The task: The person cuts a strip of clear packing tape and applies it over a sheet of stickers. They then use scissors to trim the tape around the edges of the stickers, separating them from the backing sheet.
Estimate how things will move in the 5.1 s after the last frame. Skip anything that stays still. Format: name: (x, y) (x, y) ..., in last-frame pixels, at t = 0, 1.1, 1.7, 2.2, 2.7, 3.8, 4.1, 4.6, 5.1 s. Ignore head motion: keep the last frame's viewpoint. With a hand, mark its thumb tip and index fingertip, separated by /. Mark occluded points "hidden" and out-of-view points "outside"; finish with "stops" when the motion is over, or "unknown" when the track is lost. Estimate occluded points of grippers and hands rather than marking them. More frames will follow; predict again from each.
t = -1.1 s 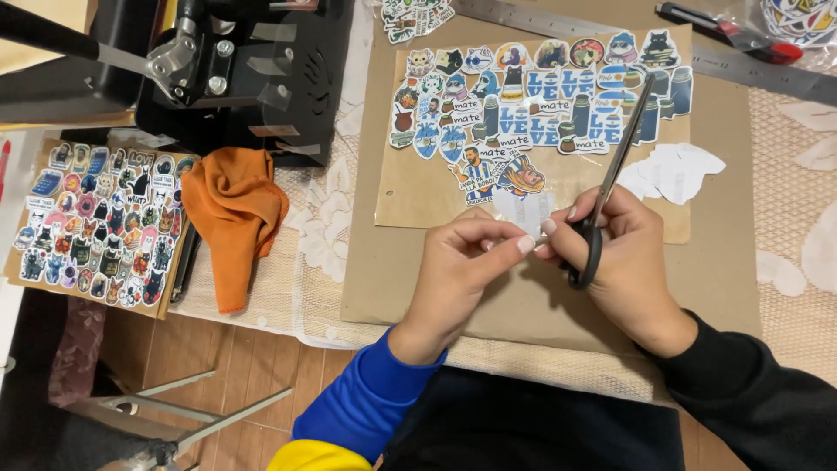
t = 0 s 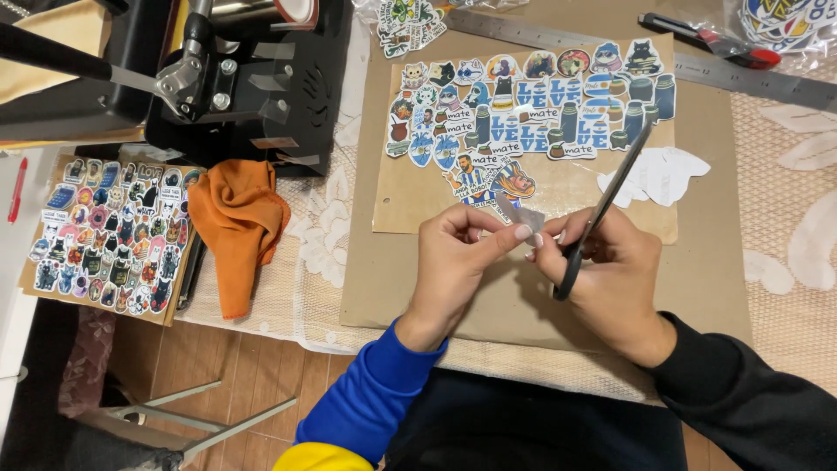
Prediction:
black-handled scissors: (594, 218) (592, 201) (670, 131) (571, 204) (566, 203) (550, 228) (527, 266) (512, 259) (512, 259)
die-cut sticker with white back: (523, 220) (528, 222) (615, 177) (605, 175) (605, 175) (605, 175) (605, 175) hidden hidden
small strip of clear tape: (532, 237) (532, 245) (481, 216) (486, 152) (487, 151) (494, 143) (481, 150) (467, 172) (455, 163)
left hand: (523, 231)/(504, 227) (534, 241)/(524, 247) (475, 219)/(485, 216) (481, 151)/(487, 145) (481, 144)/(479, 156) (483, 142)/(486, 152) (473, 153)/(475, 150) (461, 174)/(461, 170) (448, 164)/(448, 163)
right hand: (535, 239)/(563, 245) (543, 220)/(572, 212) (640, 174)/(659, 153) (574, 222)/(579, 205) (573, 223)/(571, 195) (569, 252)/(555, 218) (571, 300)/(533, 262) (539, 223)/(529, 182) (520, 211)/(502, 178)

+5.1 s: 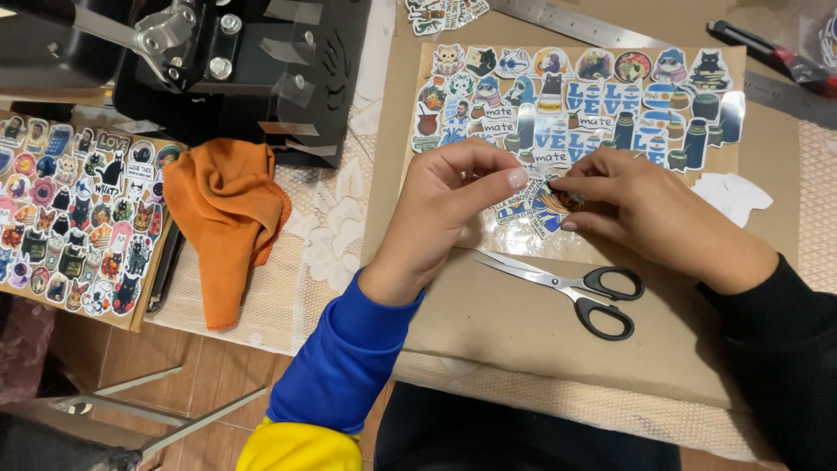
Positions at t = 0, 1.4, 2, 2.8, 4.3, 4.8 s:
orange die-cut sticker with white back: (562, 198) (579, 190) (582, 188) (568, 204) stops
small strip of clear tape: (531, 175) (558, 197) (555, 192) (562, 202) stops
left hand: (523, 175)/(521, 174) (552, 199)/(566, 194) (546, 193)/(562, 182) (560, 200)/(559, 198) stops
right hand: (569, 226)/(550, 187) (600, 187)/(594, 198) (604, 185)/(594, 196) (596, 191)/(576, 186) (595, 187)/(629, 145) (599, 184)/(629, 139)

